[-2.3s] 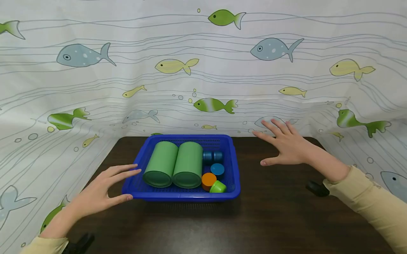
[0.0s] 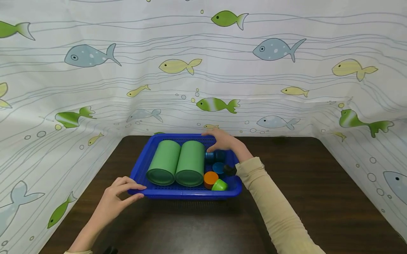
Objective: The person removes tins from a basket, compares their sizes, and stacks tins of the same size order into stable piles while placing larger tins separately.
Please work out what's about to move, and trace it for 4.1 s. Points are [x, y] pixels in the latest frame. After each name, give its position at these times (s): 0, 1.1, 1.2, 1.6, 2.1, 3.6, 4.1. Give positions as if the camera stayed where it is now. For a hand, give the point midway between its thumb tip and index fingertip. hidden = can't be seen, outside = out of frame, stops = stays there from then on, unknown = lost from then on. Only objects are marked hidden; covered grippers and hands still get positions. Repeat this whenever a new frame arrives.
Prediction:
small blue tin: [209, 157] [209, 157] [209, 157] [209, 156] [209, 154] [246, 148] [252, 156]
right hand: [201, 143] [205, 157] [204, 157] [204, 158] [204, 155] [242, 148] [249, 155]

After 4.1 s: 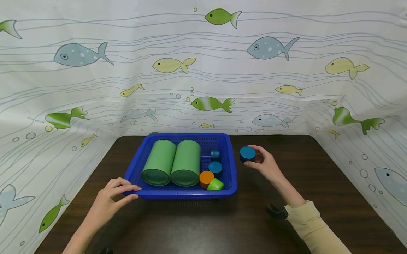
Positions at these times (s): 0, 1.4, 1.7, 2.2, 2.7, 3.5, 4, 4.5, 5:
small blue tin: [247, 155] [247, 174] stops
right hand: [244, 154] [244, 174] [244, 176] [244, 176] [244, 176] [244, 177] [247, 165] [231, 144] [214, 143]

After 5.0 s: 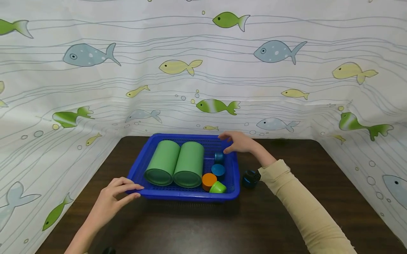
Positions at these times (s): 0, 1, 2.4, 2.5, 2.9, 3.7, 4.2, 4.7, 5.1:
small blue tin: [219, 157] [215, 158] [213, 153] [213, 151] [216, 150] [248, 155] [253, 165] [252, 170] [252, 171]
right hand: [218, 145] [210, 156] [208, 156] [208, 154] [213, 151] [243, 155] [250, 166] [249, 172] [250, 173]

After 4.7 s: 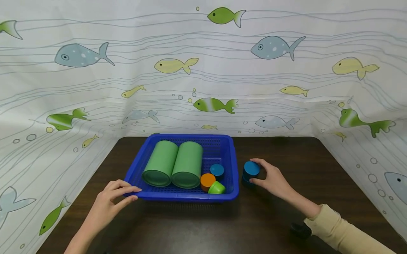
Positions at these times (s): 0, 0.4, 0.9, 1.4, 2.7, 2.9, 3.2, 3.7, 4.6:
right hand: [248, 172] [249, 172] [249, 173] [249, 173] [249, 160] [243, 150] [232, 146] [218, 148] [206, 166]

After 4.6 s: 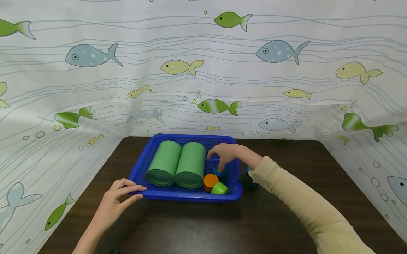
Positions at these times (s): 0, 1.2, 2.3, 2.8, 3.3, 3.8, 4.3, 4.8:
small blue tin: [220, 172] [218, 168] [226, 163] [239, 160] [247, 152] [253, 154] [255, 162] [257, 165]
right hand: [210, 166] [212, 175] [217, 167] [232, 163] [240, 154] [248, 156] [250, 163] [252, 166]

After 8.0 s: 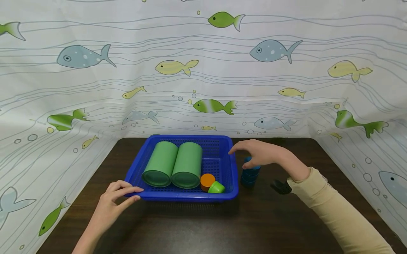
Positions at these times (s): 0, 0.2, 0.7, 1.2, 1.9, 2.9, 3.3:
small orange tin: [208, 182] [208, 182] [208, 182] [208, 182] [208, 181] [210, 171] [210, 168]
right hand: [233, 161] [227, 162] [213, 167] [207, 177] [208, 183] [208, 171] [208, 169]

